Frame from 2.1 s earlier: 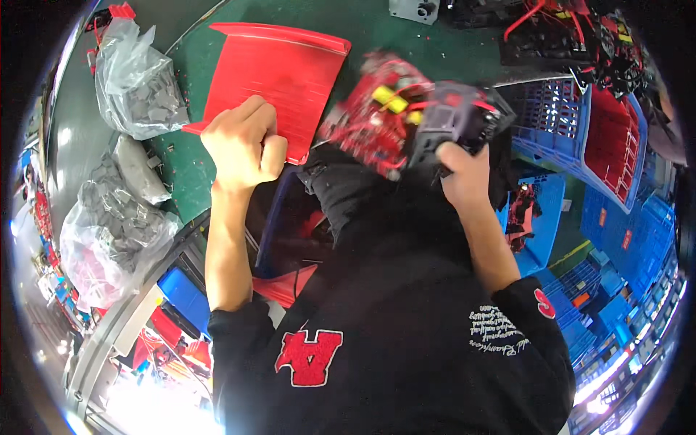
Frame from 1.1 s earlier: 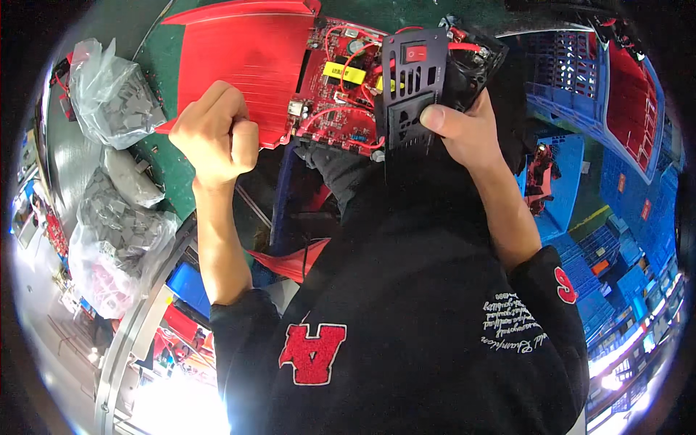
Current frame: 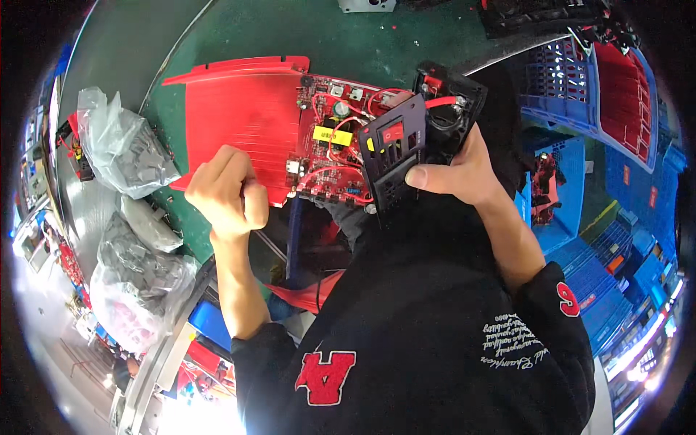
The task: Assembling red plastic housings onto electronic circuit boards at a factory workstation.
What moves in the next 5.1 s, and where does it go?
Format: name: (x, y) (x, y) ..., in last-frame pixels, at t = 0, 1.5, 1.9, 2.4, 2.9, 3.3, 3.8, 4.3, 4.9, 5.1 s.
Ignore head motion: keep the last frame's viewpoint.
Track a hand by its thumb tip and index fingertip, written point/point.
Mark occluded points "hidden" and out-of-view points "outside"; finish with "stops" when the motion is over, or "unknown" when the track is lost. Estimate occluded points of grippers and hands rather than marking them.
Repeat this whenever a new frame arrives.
red ribbed housing: (241, 125) (237, 129) (121, 230) (182, 208) (187, 160) (191, 139) (225, 146) (186, 147) (125, 11) hidden
red circuit board with black end panels: (343, 141) (323, 144) (215, 191) (224, 170) (201, 157) (198, 130) (235, 149) (184, 147) outside hidden
left hand: (250, 180)/(243, 178) (252, 179)/(245, 176) (256, 169)/(235, 140) (140, 148)/(152, 133) (155, 171)/(171, 140) (174, 153)/(183, 135) (182, 146)/(190, 129) (195, 148)/(198, 137) (196, 84)/(218, 76) outside
right hand: (409, 174)/(401, 108) (392, 168)/(382, 104) (292, 144)/(310, 97) (308, 122)/(308, 101) (281, 124)/(281, 105) (280, 118)/(280, 86) (318, 135)/(320, 91) (274, 121)/(278, 72) (259, 115)/outside (195, 64)/outside

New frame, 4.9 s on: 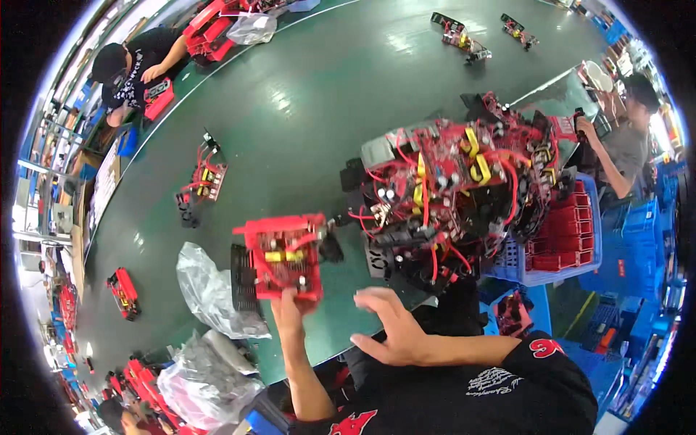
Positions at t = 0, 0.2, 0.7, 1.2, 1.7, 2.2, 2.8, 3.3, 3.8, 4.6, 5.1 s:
red ribbed housing: (285, 259) (275, 160) (247, 67) (247, 67) hidden hidden hidden hidden hidden hidden hidden
red circuit board with black end panels: (287, 254) (278, 152) (246, 59) (246, 59) hidden hidden hidden hidden hidden hidden hidden
red circuit board with black end panels: (207, 179) (207, 179) (207, 179) (202, 201) (359, 314) (348, 313) (369, 307) (360, 315) (504, 321) (519, 339) (478, 314)
red ribbed housing: hidden hidden hidden hidden hidden hidden hidden hidden hidden (542, 290) (331, 327)
left hand: (293, 287)/(301, 280) (290, 185)/(303, 187) (235, 146)/(216, 138) (189, 197)/(176, 207) (357, 306)/(337, 316) (325, 281)/(327, 258) (352, 307)/(333, 293) (341, 299)/(345, 289) (529, 257)/(525, 250) (526, 299)/(531, 299) (348, 340)/(350, 340)
right hand: (358, 336)/(364, 295) (365, 338)/(368, 293) (363, 295)/(375, 263) (336, 321)/(335, 292) (382, 376)/(387, 315) (385, 338)/(394, 309) (387, 330)/(385, 318) (379, 361)/(385, 329) (523, 352)/(521, 321) (530, 357)/(530, 335) (507, 336)/(493, 321)

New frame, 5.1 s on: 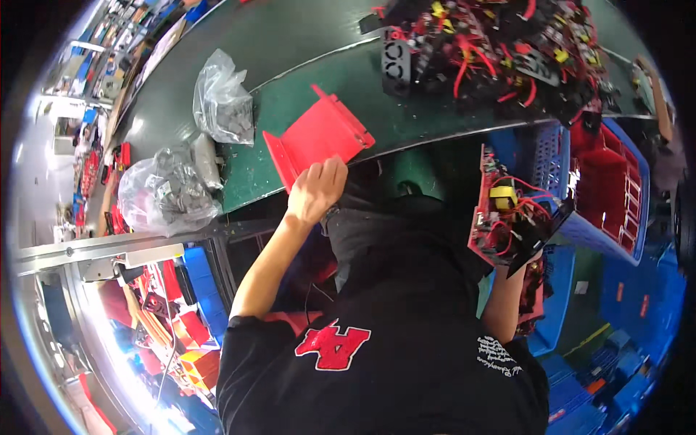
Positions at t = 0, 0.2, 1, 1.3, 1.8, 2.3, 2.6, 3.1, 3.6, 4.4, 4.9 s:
red circuit board with black end panels: (502, 212) (476, 202) (418, 172) (406, 164) (387, 154) (386, 149) (391, 145) (393, 143) (391, 143) (352, 125) (334, 117)
red ribbed housing: (318, 141) (316, 131) (330, 122) (333, 121) (330, 131) (326, 131) (326, 128) (324, 130) (326, 130) (320, 118) (322, 112)
left hand: (333, 171)/(334, 167) (335, 170)/(336, 167) (303, 139)/(275, 137) (296, 133)/(285, 116) (287, 129)/(281, 115) (284, 132)/(279, 117) (284, 132)/(280, 117) (282, 132)/(278, 116) (285, 132)/(281, 117) (294, 140)/(290, 136) (296, 141)/(271, 133)
right hand: (536, 242)/(521, 216) (523, 227)/(504, 208) (465, 223)/(460, 176) (433, 223)/(437, 186) (402, 215)/(411, 172) (401, 212)/(405, 172) (400, 211)/(406, 171) (403, 212)/(402, 174) (407, 213)/(404, 174) (359, 165)/(366, 137) (349, 137)/(374, 110)

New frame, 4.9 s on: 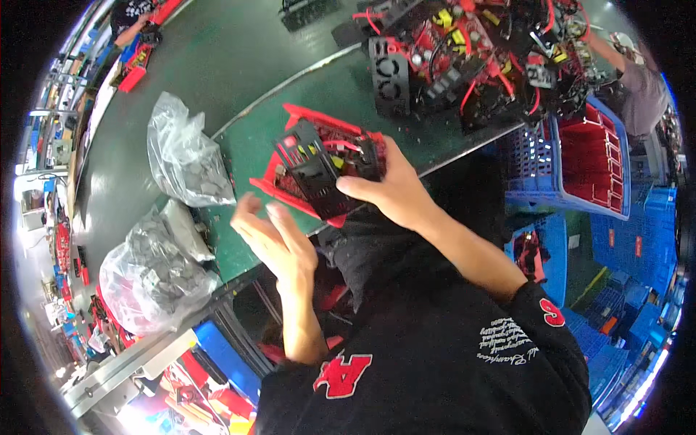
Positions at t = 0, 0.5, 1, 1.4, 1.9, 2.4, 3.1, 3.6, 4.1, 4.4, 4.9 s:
red circuit board with black end panels: (326, 165) (310, 162) (300, 157) (200, 100) outside outside hidden hidden hidden hidden hidden
red ribbed housing: (315, 165) (308, 170) (300, 155) (192, 92) outside outside outside hidden hidden hidden hidden
red circuit board with black end panels: (308, 5) (308, 5) (308, 5) (308, 5) outside (309, 49) (349, 121) (383, 174) (376, 170) (381, 157) (376, 153)
left hand: (286, 201)/(251, 194) (212, 181)/(217, 197) (295, 197)/(295, 194) (205, 141)/(216, 139) (210, 11)/(220, 16) outside (210, 166)/(237, 148) (295, 179)/(280, 135) (293, 179)/(296, 172) (319, 121)/(328, 131) (354, 157)/(323, 125)
right hand: (348, 183)/(363, 142) (365, 164)/(371, 137) (410, 189)/(426, 143) (282, 3)/(291, 21) (314, 14)/(319, 27) (333, 37)/(333, 42) (435, 176)/(408, 135) (403, 174)/(403, 178) (406, 171)/(398, 174) (400, 181)/(399, 178) (371, 211)/(375, 169)

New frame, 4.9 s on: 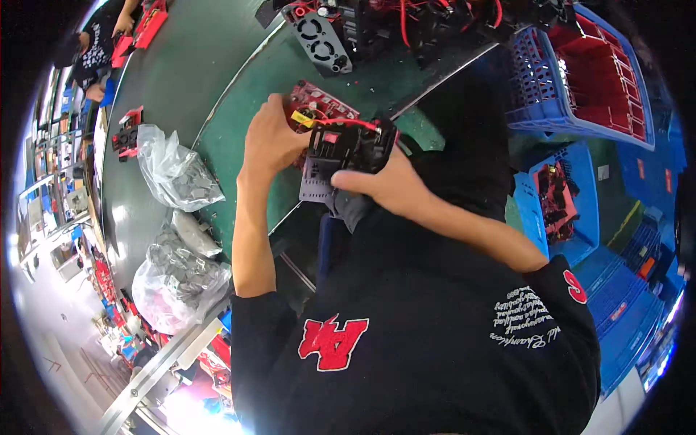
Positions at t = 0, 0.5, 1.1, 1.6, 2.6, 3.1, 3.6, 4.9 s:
red circuit board with black end panels: (319, 125) (431, 168) (613, 223) (594, 228) (451, 182) (444, 161) (431, 172) (360, 160)
red ribbed housing: hidden hidden (591, 102) (635, 111) (284, 150) (290, 163) (291, 158) (298, 148)
left hand: (325, 126)/(290, 104) (412, 155)/(387, 145) (604, 109)/(600, 98) (624, 119)/(623, 114) (322, 179)/(300, 175) (270, 186)/(261, 200) (257, 184)/(251, 190) (275, 158)/(273, 136)
right hand: (339, 181)/(341, 135) (453, 179)/(438, 147) (606, 222)/(601, 220) (593, 211)/(587, 203) (509, 185)/(473, 143) (509, 178)/(480, 139) (500, 191)/(463, 138) (413, 177)/(409, 140)

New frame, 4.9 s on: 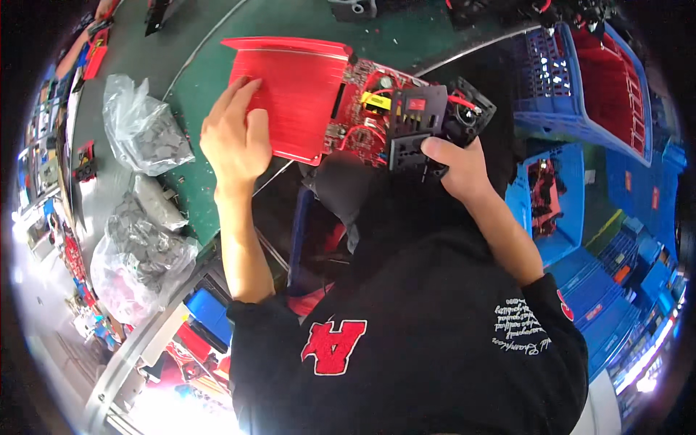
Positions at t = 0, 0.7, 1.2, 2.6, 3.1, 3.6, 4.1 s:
right hand: (426, 144)/(422, 103) (417, 161)/(416, 115) (415, 162)/(419, 110) (405, 176)/(412, 107) (409, 172)/(415, 109) (405, 170)/(411, 109) (403, 181)/(411, 111)

